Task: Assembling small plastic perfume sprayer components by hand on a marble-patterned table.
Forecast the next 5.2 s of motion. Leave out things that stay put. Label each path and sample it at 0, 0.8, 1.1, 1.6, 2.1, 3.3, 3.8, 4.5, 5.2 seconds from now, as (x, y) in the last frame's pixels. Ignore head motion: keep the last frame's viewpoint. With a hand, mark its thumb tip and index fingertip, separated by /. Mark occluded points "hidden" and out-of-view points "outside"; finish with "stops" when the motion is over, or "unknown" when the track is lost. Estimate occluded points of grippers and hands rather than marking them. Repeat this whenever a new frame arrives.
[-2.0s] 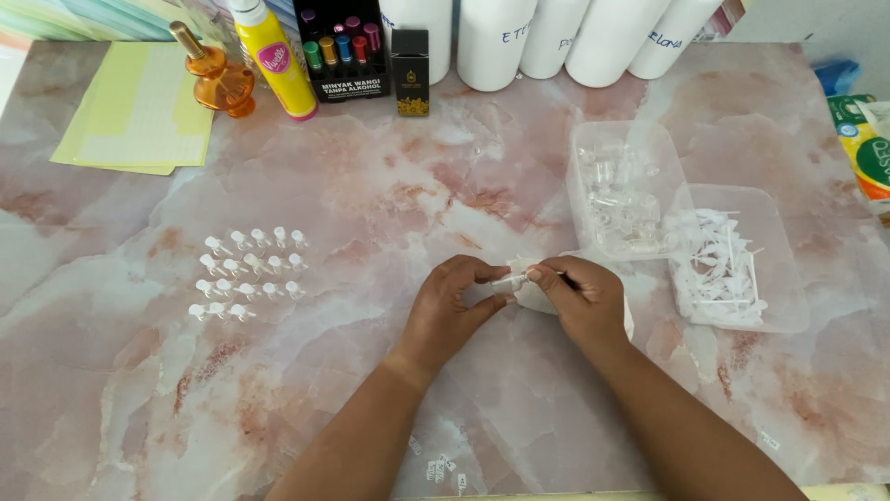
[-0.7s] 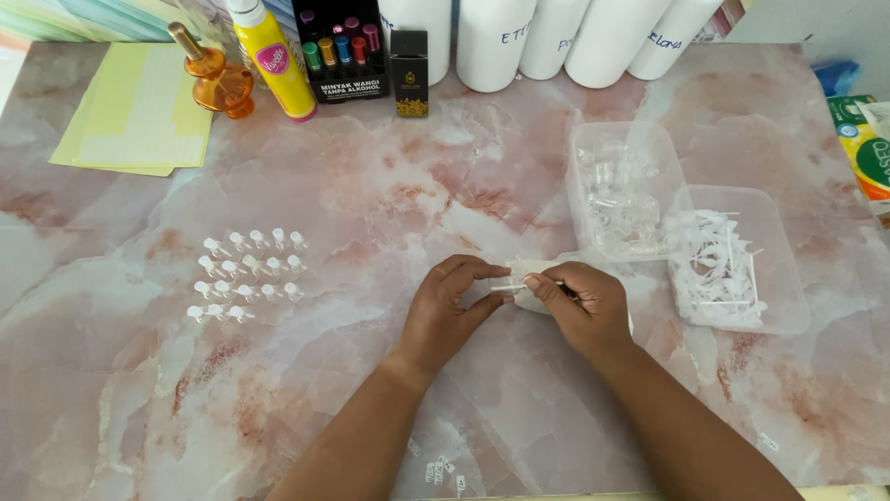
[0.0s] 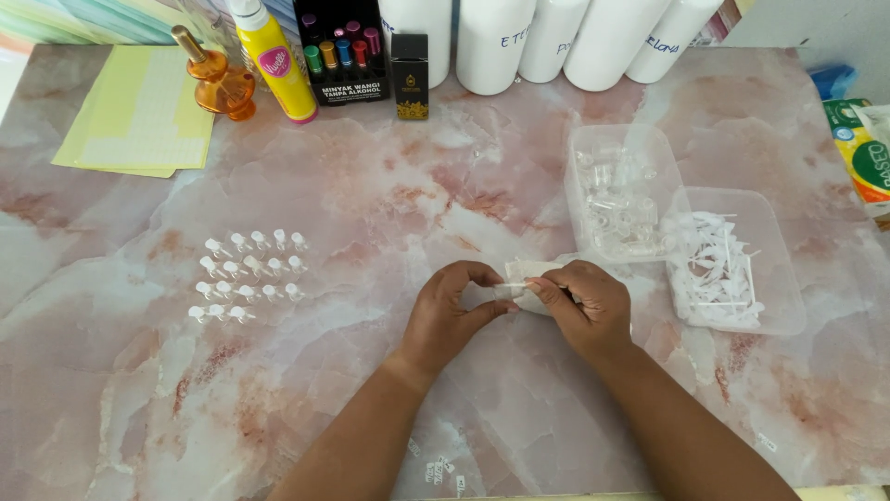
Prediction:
right hand: (532, 277)/(537, 292) (533, 288)/(540, 295) (528, 284)/(546, 297) (533, 271)/(534, 290) (536, 277)/(539, 291) (532, 279)/(531, 277) (531, 268)/(529, 268) (537, 275)/(535, 274) (535, 280)/(534, 278)

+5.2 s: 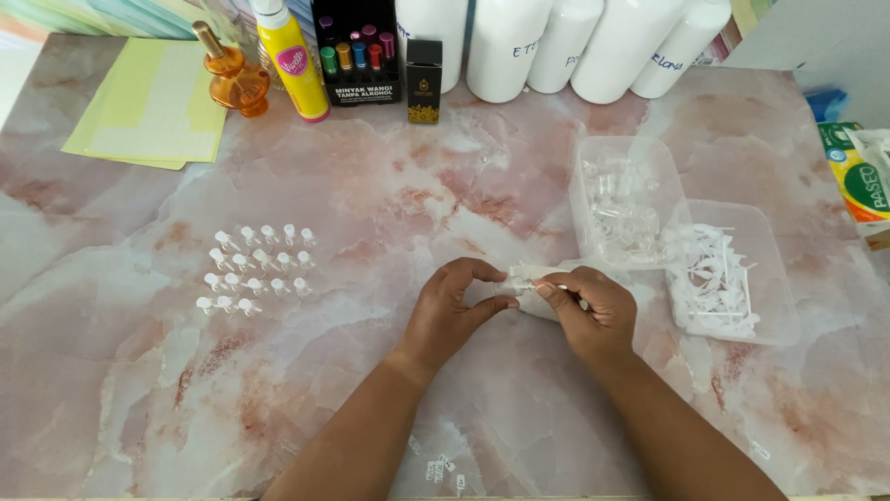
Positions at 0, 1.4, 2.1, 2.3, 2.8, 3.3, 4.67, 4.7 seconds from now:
left hand: (511, 301)/(499, 276) (515, 309)/(503, 282) (510, 295)/(499, 271) (512, 294)/(501, 272) (523, 306)/(509, 277) (510, 290)/(501, 262) (527, 302)/(511, 260) (529, 304)/(513, 260)
right hand: (542, 283)/(541, 281) (540, 278)/(541, 278) (551, 255)/(542, 271) (547, 264)/(540, 276) (549, 259)/(544, 266) (540, 269)/(540, 272) (557, 260)/(552, 277) (561, 257)/(555, 274)

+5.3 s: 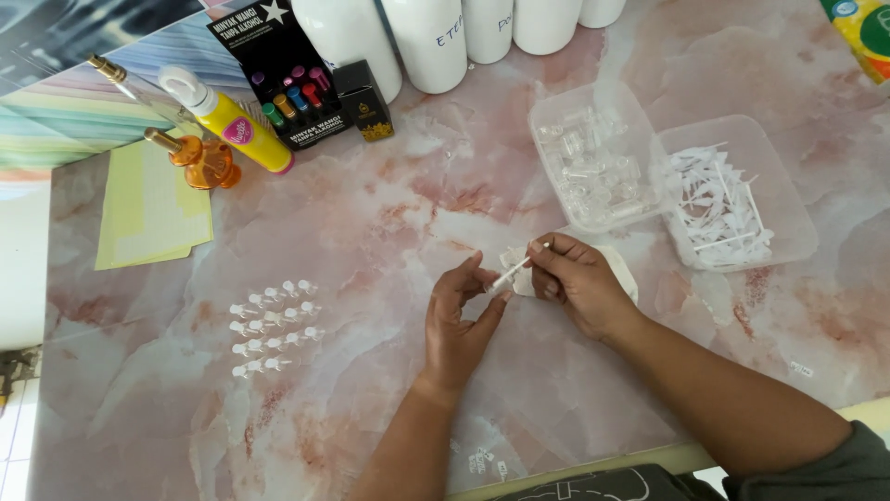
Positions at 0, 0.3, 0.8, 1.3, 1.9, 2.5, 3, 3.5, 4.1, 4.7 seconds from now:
left hand: (508, 296)/(477, 255) (506, 293)/(480, 256) (500, 293)/(470, 251) (505, 295)/(478, 259) (498, 292)/(470, 254) (506, 299)/(477, 256) (507, 298)/(468, 251) (499, 290)/(466, 250) (503, 294)/(495, 257) (505, 295)/(499, 259)
right hand: (531, 242)/(531, 261) (535, 244)/(532, 259) (527, 252)/(526, 267) (526, 251)/(524, 271) (525, 250)/(522, 269) (519, 255)/(518, 271) (519, 265)/(513, 268) (518, 261)/(510, 271) (524, 254)/(525, 271) (528, 264)/(526, 267)

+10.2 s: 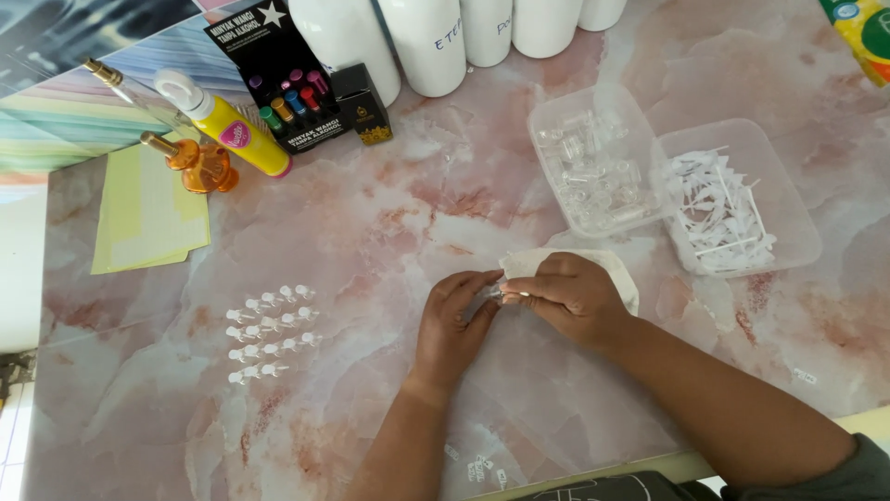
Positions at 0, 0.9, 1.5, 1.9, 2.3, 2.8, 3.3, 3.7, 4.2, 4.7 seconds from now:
small clear glass vial: (494, 289) (504, 288) (507, 288) (493, 283) (471, 267) (454, 263) (446, 262) (447, 260) (458, 264) (489, 272)
white cotton swab: (512, 294) (522, 294) (525, 289) (536, 261) (524, 272) (512, 271) (498, 292) (500, 289) (502, 301) (502, 301)
left hand: (501, 296)/(499, 270) (510, 300)/(498, 273) (507, 299)/(500, 277) (500, 293)/(493, 268) (473, 278)/(472, 256) (452, 270)/(450, 254) (453, 272)/(443, 252) (455, 272)/(444, 251) (466, 275)/(453, 254) (497, 294)/(480, 263)
right hand: (515, 293)/(507, 283) (516, 288)/(512, 281) (517, 285)/(513, 277) (545, 253)/(538, 253) (533, 268)/(528, 261) (522, 274)/(523, 267) (505, 303)/(499, 296) (503, 301)/(498, 294) (535, 279)/(533, 264) (539, 280)/(533, 267)

